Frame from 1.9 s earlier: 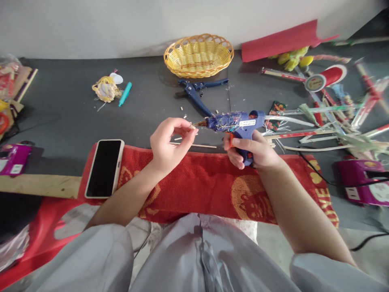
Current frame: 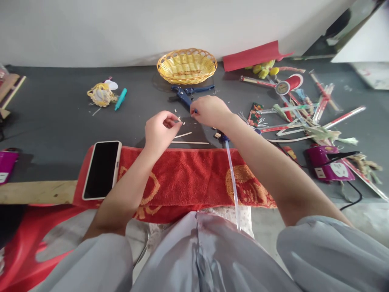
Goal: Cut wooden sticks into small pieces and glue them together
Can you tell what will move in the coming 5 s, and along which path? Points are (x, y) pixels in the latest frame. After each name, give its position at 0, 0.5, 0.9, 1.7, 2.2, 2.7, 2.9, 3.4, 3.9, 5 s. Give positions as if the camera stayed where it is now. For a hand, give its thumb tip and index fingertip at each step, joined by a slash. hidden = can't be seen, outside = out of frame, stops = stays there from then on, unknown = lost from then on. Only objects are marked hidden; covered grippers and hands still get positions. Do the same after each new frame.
small glued wooden block: (179, 120) (179, 121) (183, 119) (186, 121) (186, 121) (188, 121) (189, 121) (190, 123) (191, 123) (193, 123)
tiny cut wooden stick piece: hidden hidden (189, 110) (188, 119) hidden hidden hidden hidden hidden hidden
left hand: (180, 124)/(177, 122) (180, 125)/(177, 123) (183, 121)/(181, 120) (181, 124)/(184, 123) (181, 125)/(184, 123) (184, 124)/(186, 122) (184, 124)/(185, 122) (184, 126)/(188, 124) (185, 126)/(188, 123) (193, 124)/(192, 127)
right hand: (195, 114)/(192, 115) (187, 122)/(184, 125) (188, 112)/(190, 113) (183, 122)/(188, 122) (184, 124)/(188, 123) (187, 123)/(190, 122) (189, 122)/(192, 121) (187, 125)/(198, 113) (187, 125)/(200, 113) (191, 126)/(204, 113)

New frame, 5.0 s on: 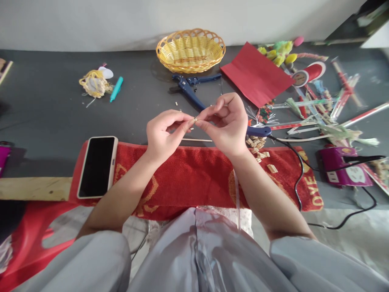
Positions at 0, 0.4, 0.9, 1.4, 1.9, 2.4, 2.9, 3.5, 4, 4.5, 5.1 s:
small glued wooden block: (195, 120) (194, 119) (195, 118) (195, 118) (194, 119) (195, 118) (196, 118) (202, 112) (203, 113) (200, 114) (195, 119)
left hand: (195, 121)/(193, 123) (194, 121)/(194, 123) (195, 119)/(192, 121) (197, 123)/(193, 122) (198, 122)/(191, 122) (197, 118)/(191, 118) (198, 119)/(194, 117) (185, 106)/(188, 114) (193, 119)/(187, 122) (181, 114)/(177, 129) (201, 122)/(192, 122)
right hand: (193, 123)/(208, 108) (196, 124)/(210, 114) (195, 122)/(211, 107) (196, 123)/(211, 108) (193, 123)/(211, 107) (195, 123)/(215, 107) (197, 121)/(211, 106) (202, 113)/(214, 99) (203, 116)/(214, 101) (201, 116)/(218, 107) (195, 120)/(213, 110)

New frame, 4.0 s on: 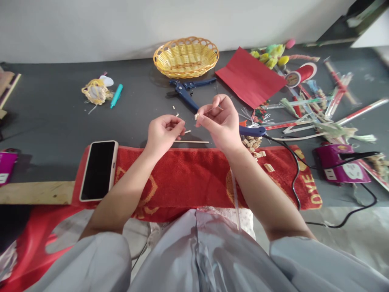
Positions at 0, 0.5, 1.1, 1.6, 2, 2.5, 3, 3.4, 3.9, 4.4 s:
small glued wooden block: (197, 116) (195, 117) (190, 122) (187, 125) (192, 119) (188, 121) (191, 124) stops
left hand: (189, 122)/(183, 125) (177, 117)/(175, 132) (195, 124)/(187, 125) (190, 121)/(185, 127) (187, 118)/(181, 121) (187, 117)/(187, 126) (193, 126)/(190, 126) (193, 122)/(188, 129) (191, 125)/(188, 129) (191, 128)/(188, 127)
right hand: (197, 119)/(208, 104) (195, 119)/(211, 110) (189, 123)/(207, 113) (188, 123)/(205, 114) (193, 120)/(208, 113) (190, 124)/(209, 115) (192, 132)/(207, 124) (191, 131)/(207, 119) (188, 134)/(210, 116) (193, 129)/(202, 117)

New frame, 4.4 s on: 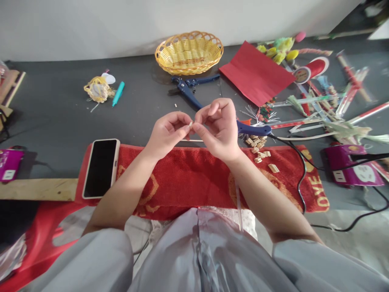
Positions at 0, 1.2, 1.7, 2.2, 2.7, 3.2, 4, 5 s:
small glued wooden block: (192, 125) (188, 121) (188, 122) (187, 121) stops
left hand: (192, 126)/(190, 125) (188, 123)/(185, 123) (189, 124)/(185, 124) (187, 124)/(185, 124) (187, 122)/(183, 122) stops
right hand: (194, 128)/(204, 115) (201, 112)/(204, 106) (212, 107)/(212, 112) (207, 107)/(206, 116) (206, 105)/(203, 112) (189, 118)/(199, 125) (193, 122)/(204, 128) (196, 113)/(195, 117)

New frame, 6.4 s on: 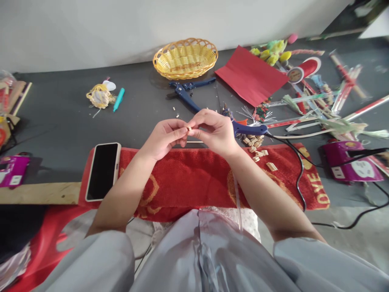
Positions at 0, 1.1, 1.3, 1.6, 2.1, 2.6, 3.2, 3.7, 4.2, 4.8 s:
right hand: (187, 135)/(186, 130) (189, 130)/(191, 130) (190, 128)/(191, 130) (189, 128)/(191, 130) (187, 131)/(193, 123) (191, 125)/(192, 127) (190, 129)/(202, 121) (194, 131)/(206, 124) (194, 128)/(203, 119) (190, 130)/(202, 121)

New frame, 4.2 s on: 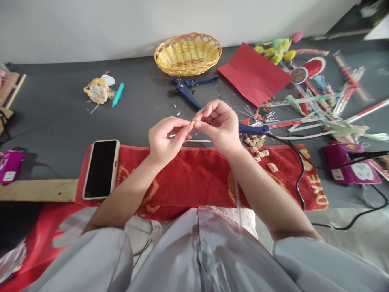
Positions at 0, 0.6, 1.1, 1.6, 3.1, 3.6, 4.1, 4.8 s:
blue hot glue gun: (246, 128) (246, 128) (246, 128) (246, 128) (250, 98) (240, 102) (240, 102) (230, 111)
small glued wooden block: (193, 123) (192, 124) (191, 123) (182, 116) (185, 120) (183, 114) stops
left hand: (191, 127)/(190, 127) (195, 125)/(187, 125) (195, 124)/(192, 127) (186, 116)/(183, 120) (188, 120)/(186, 123) (183, 115)/(183, 118) (180, 111)/(182, 114) (184, 112)/(184, 117)
right hand: (197, 126)/(206, 117) (193, 128)/(204, 119) (192, 127)/(200, 122) (192, 119)/(196, 121) (251, 119)/(251, 109) (235, 116)/(225, 120) (238, 113)/(225, 124) (230, 120)/(222, 136)

